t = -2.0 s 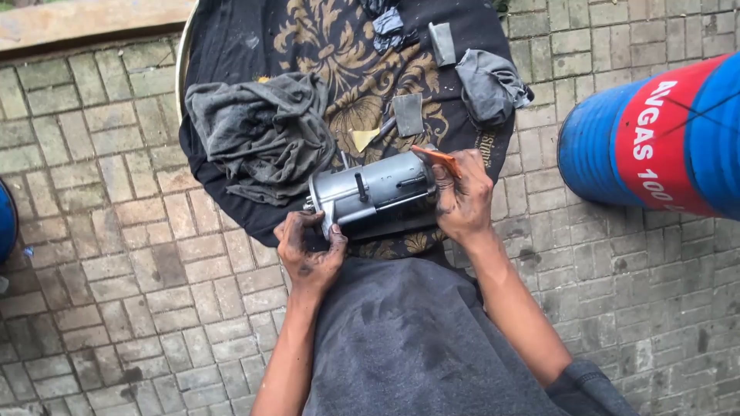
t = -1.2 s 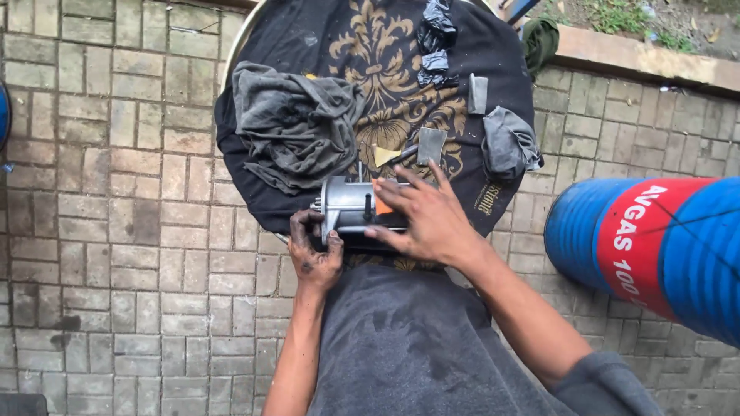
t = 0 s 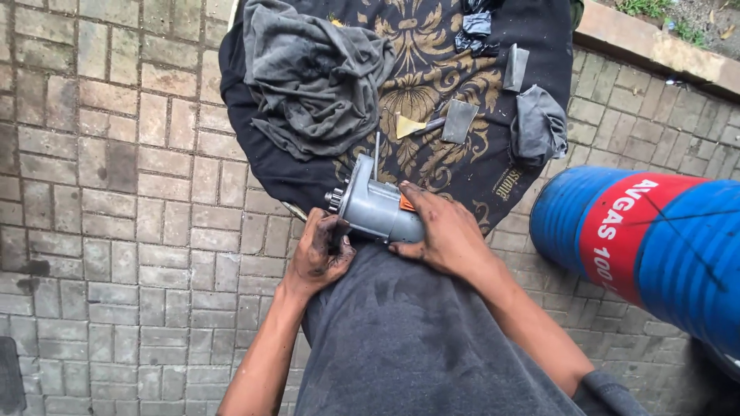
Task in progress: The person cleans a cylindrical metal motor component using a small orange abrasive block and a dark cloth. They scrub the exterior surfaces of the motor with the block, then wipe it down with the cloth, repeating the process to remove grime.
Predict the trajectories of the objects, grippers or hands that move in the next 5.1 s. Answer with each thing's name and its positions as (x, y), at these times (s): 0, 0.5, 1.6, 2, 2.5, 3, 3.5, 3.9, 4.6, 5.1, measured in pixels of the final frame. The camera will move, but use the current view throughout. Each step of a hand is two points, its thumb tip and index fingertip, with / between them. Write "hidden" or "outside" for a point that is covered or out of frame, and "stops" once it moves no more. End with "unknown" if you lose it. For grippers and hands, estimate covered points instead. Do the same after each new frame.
silver metal starter motor: (385, 213) (391, 182) (408, 166) (415, 162) (418, 162) (418, 163) (419, 160) (422, 162) (423, 154) (418, 158)
small orange abrasive block: (407, 202) (418, 168) (422, 180) (427, 180) (432, 180) (453, 164) (450, 150) (445, 163) hidden hidden
left hand: (345, 235)/(344, 224) (376, 201)/(357, 145) (392, 178)/(378, 127) (390, 167)/(383, 125) (384, 160)/(381, 125) (385, 155)/(382, 122) (380, 151)/(382, 121) (384, 146)/(386, 118) (394, 137)/(390, 114) (384, 141)/(389, 118)
right hand: (392, 252)/(404, 188) (404, 203)/(410, 164) (399, 226)/(424, 159) (402, 212)/(428, 142) (411, 239)/(434, 156) (420, 209)/(453, 156) (416, 202)/(450, 155) (402, 211)/(444, 160) (394, 230)/(433, 155) (409, 179)/(430, 138)

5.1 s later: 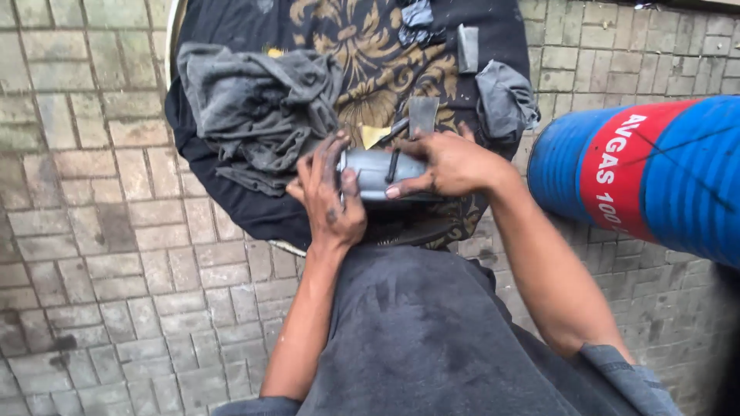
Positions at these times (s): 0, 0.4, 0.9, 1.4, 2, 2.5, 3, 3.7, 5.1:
silver metal starter motor: (386, 176) (396, 188) (392, 189) (379, 185) (393, 186) (396, 194) (398, 195) (388, 188) (401, 193)
small orange abrasive block: hidden (435, 92) (435, 57) stops
small dark grey cloth: (505, 99) (505, 99) (483, 124) (405, 167) (416, 157) (407, 165) (407, 159) (426, 177) (421, 169)
left hand: (347, 169)/(349, 141) (333, 198)/(338, 160) (326, 200)/(335, 161) (324, 190)/(337, 155) (341, 182)/(348, 148) (341, 187)/(349, 152) (339, 190)/(346, 155) (339, 185)/(346, 150) (353, 179)/(354, 144)
right hand: (383, 196)/(397, 146) (452, 98)/(445, 72) (490, 115)/(488, 110) (398, 188)/(399, 181) (421, 169)/(417, 164) (389, 181)/(393, 165) (386, 162)/(394, 161) (413, 191)/(413, 184) (409, 178)/(405, 160)

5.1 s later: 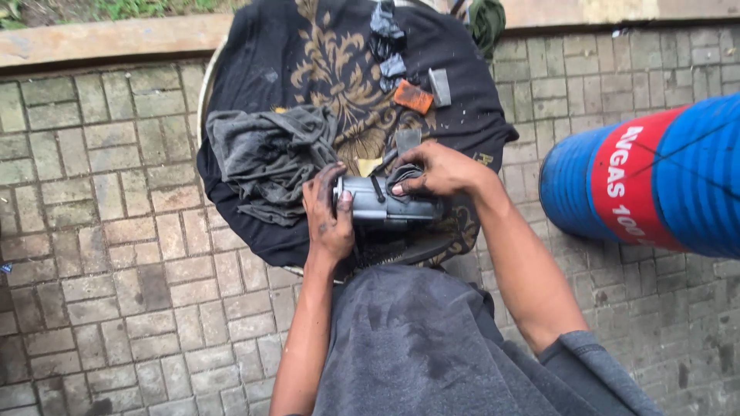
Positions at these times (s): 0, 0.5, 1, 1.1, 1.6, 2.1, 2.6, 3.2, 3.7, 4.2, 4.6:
silver metal starter motor: (388, 202) (372, 219) (362, 220) (361, 226) (366, 217) (357, 218) (354, 223) (357, 225) (360, 226) (371, 214) (372, 215)
small dark grey cloth: (404, 180) (357, 192) (344, 194) (332, 202) (340, 176) (343, 180) (337, 194) (339, 193) (339, 188) (335, 210) (341, 184)
left hand: (345, 193)/(345, 167) (320, 221)/(324, 187) (321, 216)/(314, 183) (328, 217)/(311, 184) (331, 218)/(312, 184) (335, 223)/(312, 186) (327, 228)/(313, 185) (326, 224)/(313, 184) (346, 234)/(313, 185) (363, 254)/(313, 187) (365, 253)/(320, 184)
right hand: (397, 191)/(393, 178) (348, 196)/(347, 191) (345, 208)/(346, 198) (326, 207)/(327, 196) (343, 179)/(339, 178) (338, 192)/(340, 186) (333, 202)/(332, 198) (336, 204)/(337, 200) (334, 200)/(340, 192) (334, 225)/(337, 218) (329, 198)/(334, 189)

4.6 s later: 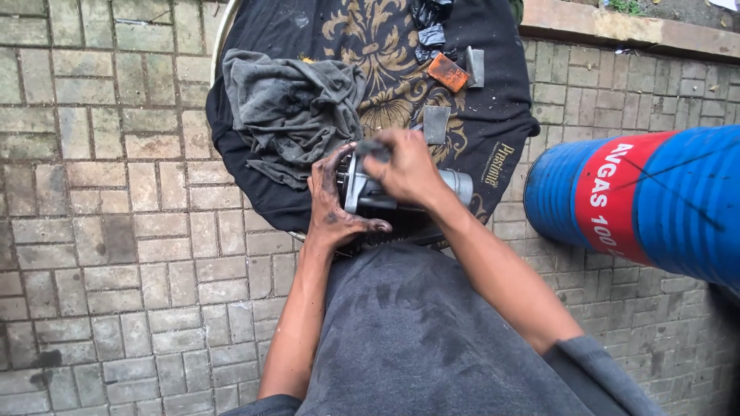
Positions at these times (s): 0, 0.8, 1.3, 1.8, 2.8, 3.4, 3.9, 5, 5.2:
silver metal starter motor: (399, 191) (408, 154) (405, 156) (414, 158) (426, 160) (420, 133) stops
small dark grey cloth: (372, 153) (421, 151) (418, 154) (428, 155) (459, 153) (447, 211) (489, 202) (438, 205) (462, 199)
left hand: (390, 229)/(350, 149) (425, 114)/(386, 100) (431, 119)/(386, 102) (419, 126)/(379, 117) (443, 106)/(395, 101) (483, 230)/(484, 228) (517, 247)/(505, 250) (506, 198)/(480, 180) (531, 198)/(523, 198)
right hand: (358, 165)/(363, 157) (435, 184)/(430, 163) (433, 180)/(440, 157) (455, 184)/(454, 159) (488, 171)/(489, 153) (506, 215)/(485, 202) (529, 216)/(533, 191) (507, 185)/(510, 166) (519, 193)/(494, 168)

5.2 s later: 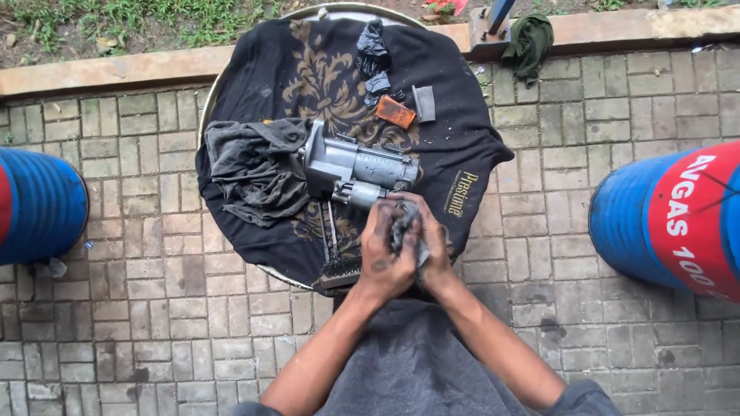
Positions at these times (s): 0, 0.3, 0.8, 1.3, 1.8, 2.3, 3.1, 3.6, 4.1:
small orange abrasive block: (395, 112) (395, 112) (395, 112) (395, 112) (395, 112) (389, 110) (379, 199) (358, 207) (361, 218)
small dark grey cloth: (405, 228) (369, 212) (415, 193) (397, 224) (464, 179) (460, 160) stops
left hand: (416, 222)/(410, 222) (346, 174)/(348, 179) (403, 208)/(430, 202) (344, 204)/(422, 196) (296, 227)/(376, 201) (297, 215)/(300, 202) (327, 124)/(329, 115) (323, 126)/(330, 116) (322, 137)/(329, 126)
right hand: (407, 217)/(390, 195) (400, 229)/(385, 193) (443, 182)/(426, 178) (403, 219)/(407, 226) (474, 154)/(478, 166) (392, 119)/(394, 97) (373, 189)/(380, 183) (351, 187)/(354, 186) (355, 199)/(356, 202)

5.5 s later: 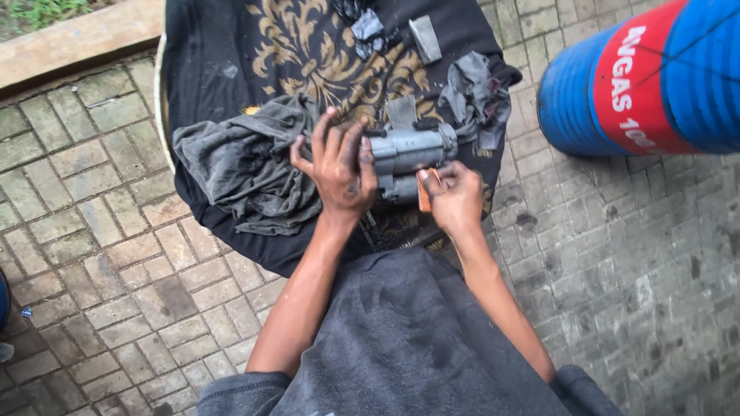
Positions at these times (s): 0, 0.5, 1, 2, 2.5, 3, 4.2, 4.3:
silver metal starter motor: (395, 156) (397, 153) (393, 143) (391, 139) stops
small orange abrasive block: (425, 191) (424, 189) (421, 175) (406, 166) (408, 178) (402, 153) (416, 172) (409, 173)
left hand: (362, 140)/(367, 122) (359, 128)/(363, 113) (349, 108)/(355, 102) (347, 100)/(353, 97) (344, 101)/(350, 98) (343, 96)/(347, 92) stops
right hand: (425, 175)/(434, 178) (428, 171)/(432, 180) (419, 165)/(420, 182) (402, 158)/(400, 171) (406, 170)/(410, 187) (399, 146)/(399, 160) (424, 156)/(429, 154) (419, 160)/(419, 150)

